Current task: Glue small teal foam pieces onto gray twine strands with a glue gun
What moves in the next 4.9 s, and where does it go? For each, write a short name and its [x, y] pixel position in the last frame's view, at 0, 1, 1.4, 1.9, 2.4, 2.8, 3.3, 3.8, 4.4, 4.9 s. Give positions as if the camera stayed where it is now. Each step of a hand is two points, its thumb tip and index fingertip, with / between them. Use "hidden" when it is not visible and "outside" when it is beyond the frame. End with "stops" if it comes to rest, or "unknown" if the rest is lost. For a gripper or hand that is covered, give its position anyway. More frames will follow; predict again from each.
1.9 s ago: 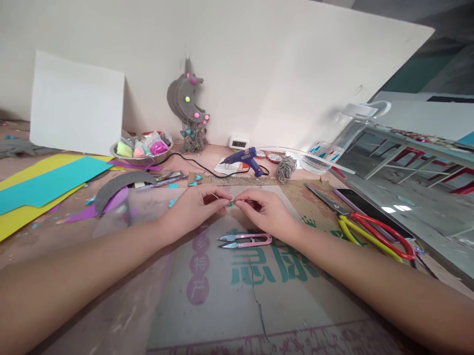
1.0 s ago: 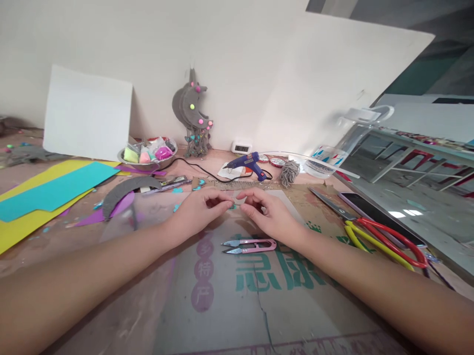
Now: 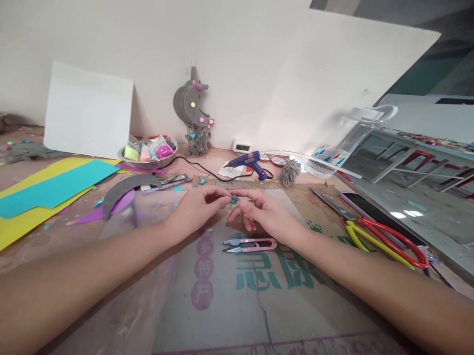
left hand: [230, 198]/[232, 202] [232, 200]/[234, 204] [232, 202]/[235, 205] [235, 201]/[232, 210] [233, 199]/[230, 211] [236, 201]/[231, 207] [231, 193]/[232, 205] [234, 204]/[231, 210] stops
right hand: [240, 202]/[228, 195] [239, 200]/[236, 202] [238, 201]/[239, 202] [237, 202]/[241, 204] stops

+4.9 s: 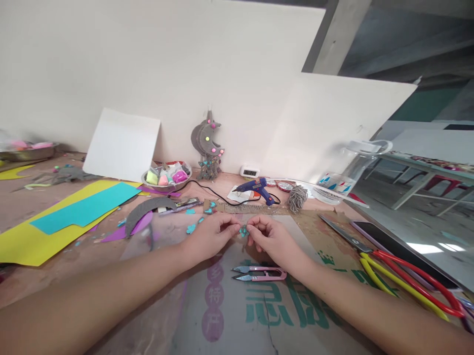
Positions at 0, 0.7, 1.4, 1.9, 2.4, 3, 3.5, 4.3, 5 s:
right hand: [246, 225]/[248, 232] [245, 230]/[247, 234] [245, 228]/[246, 232] [245, 229]/[246, 233] [246, 227]/[248, 233] [245, 227]/[247, 234] [245, 229]/[247, 233] [247, 225]/[245, 227] [266, 208]/[272, 219]

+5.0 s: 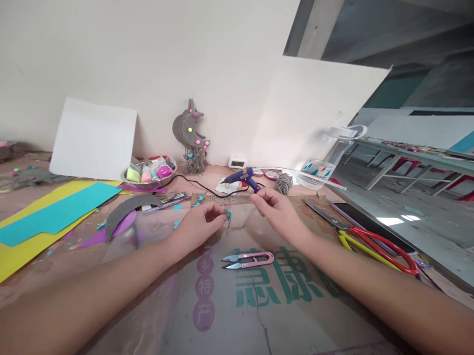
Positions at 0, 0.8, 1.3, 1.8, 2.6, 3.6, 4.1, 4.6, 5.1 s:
gray twine strand with teal foam piece: [228, 215] [227, 216] [227, 211] stops
blue hot glue gun: [241, 176] [248, 171] [252, 169] [269, 211] [263, 218] stops
left hand: [227, 217]/[223, 221] [225, 218]/[223, 222] [225, 212]/[223, 217] stops

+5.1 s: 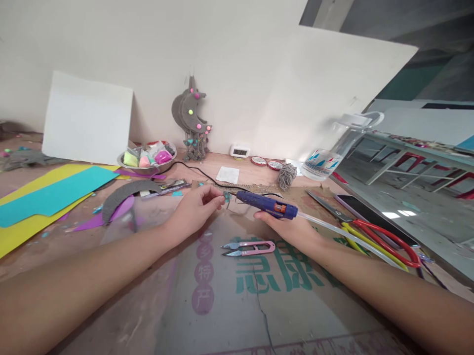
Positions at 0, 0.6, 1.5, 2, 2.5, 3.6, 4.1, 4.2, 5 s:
blue hot glue gun: [267, 205] [267, 205] [266, 206] [278, 166] hidden [245, 164] stops
right hand: [255, 211]/[257, 211] [256, 211]/[256, 207] [256, 211]/[257, 208] [267, 176]/[263, 179] unknown

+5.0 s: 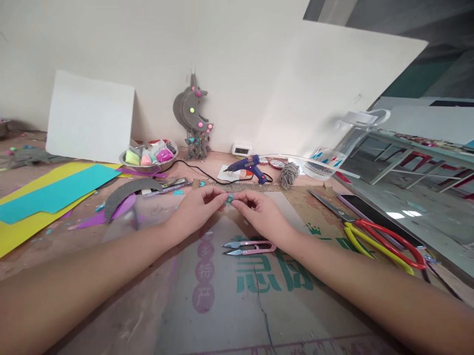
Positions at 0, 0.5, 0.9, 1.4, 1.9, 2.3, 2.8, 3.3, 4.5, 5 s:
left hand: [228, 195]/[226, 204] [227, 195]/[226, 204] [227, 196]/[225, 203] [227, 196]/[225, 204] [229, 197]/[227, 204] [227, 195]/[225, 203] [232, 201]/[228, 207] [230, 202]/[234, 205] [231, 206]/[231, 206] [229, 202]/[231, 206]
right hand: [233, 201]/[230, 204] [234, 201]/[229, 203] [237, 199]/[234, 199] [236, 203]/[237, 200] [240, 198]/[238, 201] [239, 199]/[238, 203] [240, 196]/[241, 205] [238, 192]/[239, 201] [233, 197]/[233, 204] [234, 196]/[234, 203]

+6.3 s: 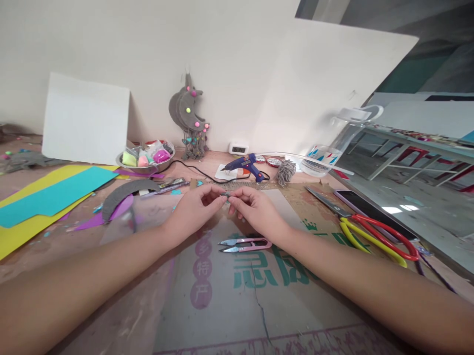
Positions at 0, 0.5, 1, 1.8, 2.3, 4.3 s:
right hand: [229, 198]/[229, 203] [230, 197]/[233, 206] [236, 191]/[236, 191] [233, 195]/[233, 200] [232, 196]/[231, 200] unknown

